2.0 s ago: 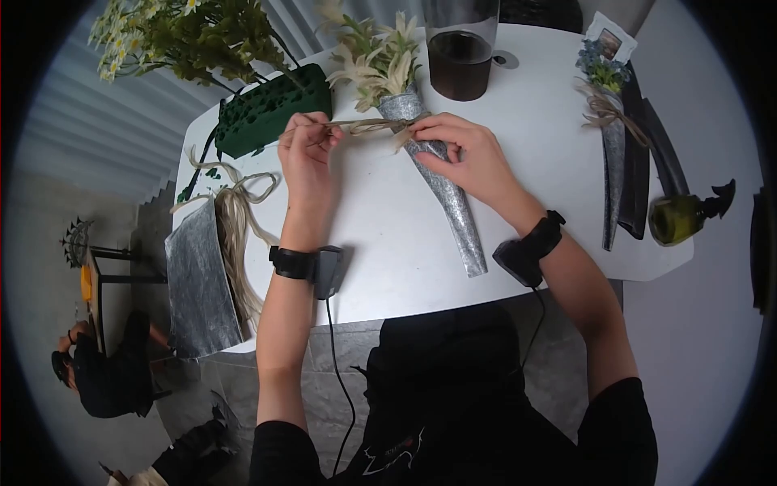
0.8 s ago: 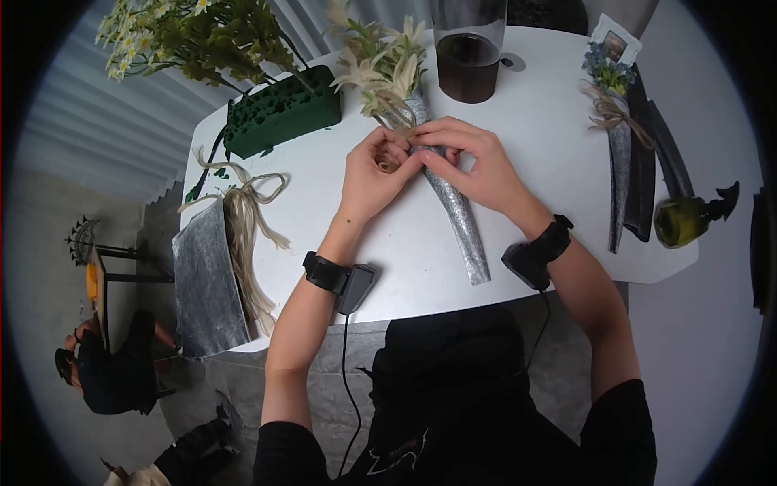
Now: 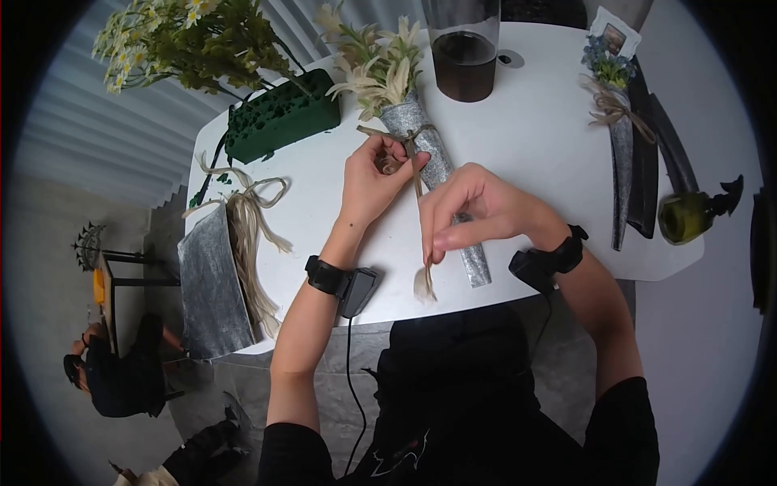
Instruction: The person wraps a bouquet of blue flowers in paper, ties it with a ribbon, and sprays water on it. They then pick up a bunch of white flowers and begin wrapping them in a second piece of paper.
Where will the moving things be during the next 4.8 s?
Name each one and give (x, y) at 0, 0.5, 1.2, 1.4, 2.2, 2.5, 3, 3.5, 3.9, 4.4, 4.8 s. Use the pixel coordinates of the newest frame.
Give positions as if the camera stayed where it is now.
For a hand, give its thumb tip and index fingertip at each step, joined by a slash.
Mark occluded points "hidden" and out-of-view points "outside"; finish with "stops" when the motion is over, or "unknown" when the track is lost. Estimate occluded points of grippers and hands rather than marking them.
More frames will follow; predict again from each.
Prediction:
left hand: (423, 158)/(400, 158) (422, 156)/(399, 149) (373, 144)/(364, 134) (399, 141)/(398, 140) (403, 146)/(409, 146) (409, 153)/(400, 158) (397, 147)/(387, 128) (396, 149)/(366, 114) (403, 150)/(392, 151) (380, 161)/(382, 144) (401, 148)/(400, 141)
right hand: (441, 247)/(445, 258) (461, 297)/(465, 301) (441, 136)/(439, 116) (438, 143)/(431, 131) (471, 113)/(445, 97) (468, 107)/(458, 87) (463, 113)/(460, 92) (437, 143)/(428, 123) (436, 149)/(426, 128) (437, 145)/(435, 135) (441, 137)/(440, 136)

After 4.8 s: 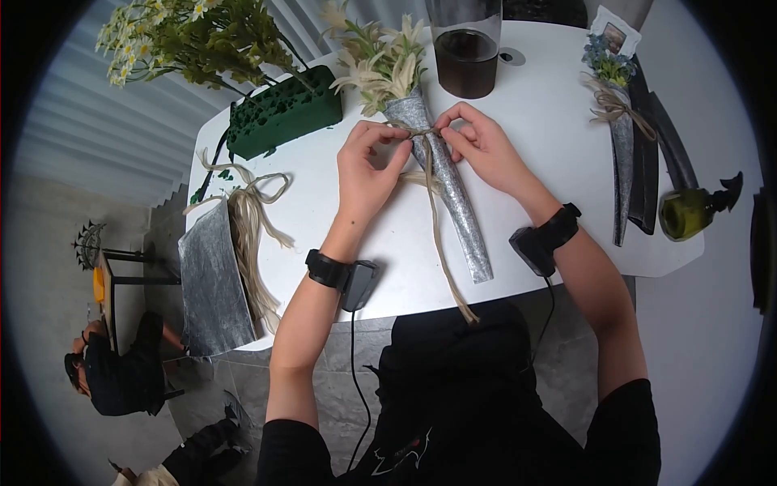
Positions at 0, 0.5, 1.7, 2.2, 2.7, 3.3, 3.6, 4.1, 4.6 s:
beige twine ribbon: (422, 136) (417, 133) (417, 126) (450, 137) stops
left hand: (404, 143)/(403, 136) (389, 141)/(383, 135) (343, 128)/(345, 126) (311, 132)/(309, 131) (297, 134)/(267, 140) (320, 133)/(343, 117) (331, 124)/(353, 118) (339, 138)/(320, 118) (365, 133)/(368, 117)
right hand: (443, 133)/(443, 131) (450, 132)/(452, 127) (474, 112)/(470, 109) (534, 84)/(543, 77) (535, 93)/(555, 68) (475, 122)/(465, 116) (479, 102)/(475, 101) (494, 93)/(499, 86) (462, 116)/(460, 101)

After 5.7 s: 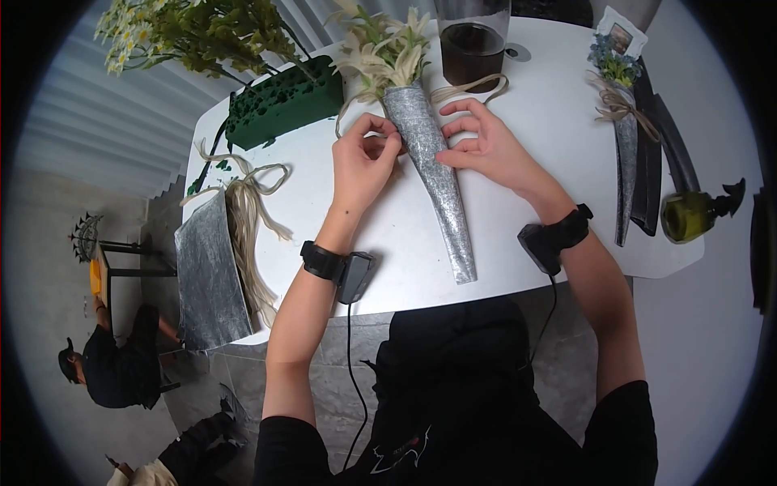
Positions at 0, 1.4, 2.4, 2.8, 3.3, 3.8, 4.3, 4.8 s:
silver-grey wrapping paper: (438, 179) (413, 178) (426, 196) (422, 196) (422, 197) (420, 197) (407, 190) (432, 198)
bunch of white lilies: (391, 64) (385, 56) (399, 74) (393, 75) (393, 75) (393, 75) (393, 75) (389, 97)
left hand: (396, 136)/(393, 133) (394, 132)/(378, 110) (384, 121)/(370, 111) (375, 140)/(370, 130) (394, 137)/(389, 127) (394, 128)/(389, 123) (372, 114)/(365, 108) (406, 143)/(430, 131)
right hand: (440, 159)/(442, 116) (440, 140)/(433, 113) (438, 168)/(424, 162) (441, 149)/(437, 140) (441, 149)/(437, 122) (439, 151)/(435, 123) (431, 171)/(426, 139) (472, 96)/(449, 80)

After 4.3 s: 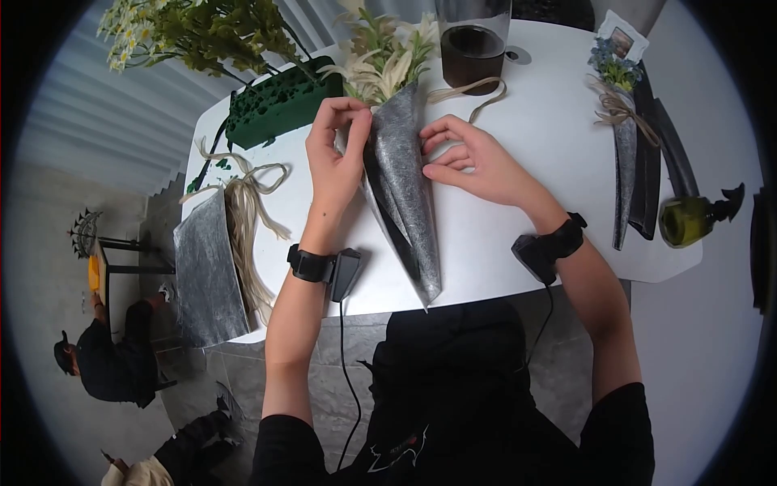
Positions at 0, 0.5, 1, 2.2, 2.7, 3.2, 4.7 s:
silver-grey wrapping paper: (404, 192) (429, 200) (435, 190) (428, 190) (428, 192) stops
bunch of white lilies: (381, 73) (386, 99) (388, 110) (380, 110) (381, 107) (392, 106) (353, 125)
left hand: (370, 116)/(364, 110) (404, 145)/(428, 134) (412, 143)/(369, 102) (394, 129)/(344, 108) (399, 139)/(341, 110) (372, 119)/(398, 116) (401, 153)/(401, 131)
right hand: (428, 173)/(424, 142) (469, 99)/(447, 82) (507, 74)/(502, 136) (454, 141)/(461, 184) (452, 146)/(459, 184) (451, 147)/(458, 184) (447, 151)/(454, 176)

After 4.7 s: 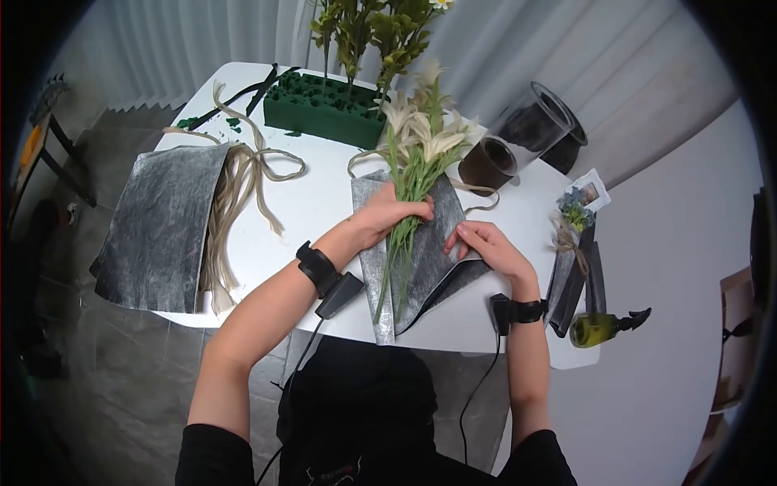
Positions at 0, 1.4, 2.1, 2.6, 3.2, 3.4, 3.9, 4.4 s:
bunch of white lilies: (415, 174) (462, 172) (653, 139) (697, 96) (635, 70) (610, 76) (587, 83) (571, 86)
left hand: (429, 214)/(432, 196) (423, 172)/(424, 174) (431, 187)/(438, 203) stops
right hand: (460, 228)/(451, 248) (448, 187)/(442, 174) (621, 153)/(627, 117) (688, 67)/(692, 78) (594, 61)/(614, 68) (573, 75)/(594, 79) (554, 87)/(570, 87) (559, 99)/(561, 93)

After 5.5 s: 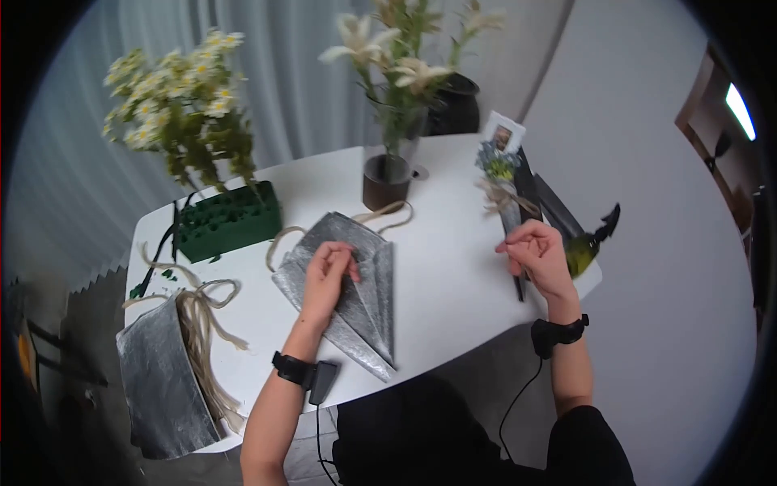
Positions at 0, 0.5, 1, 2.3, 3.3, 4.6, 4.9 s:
green spray bottle: (582, 252) (582, 252) (581, 251) (530, 167) (487, 151) (510, 229) (525, 239)
right hand: (510, 250)/(508, 242) (612, 244)/(630, 233) (587, 225)/(591, 222) (526, 95)/(506, 78) (461, 68)/(462, 53) (488, 185)/(488, 169) (514, 198)/(514, 183)

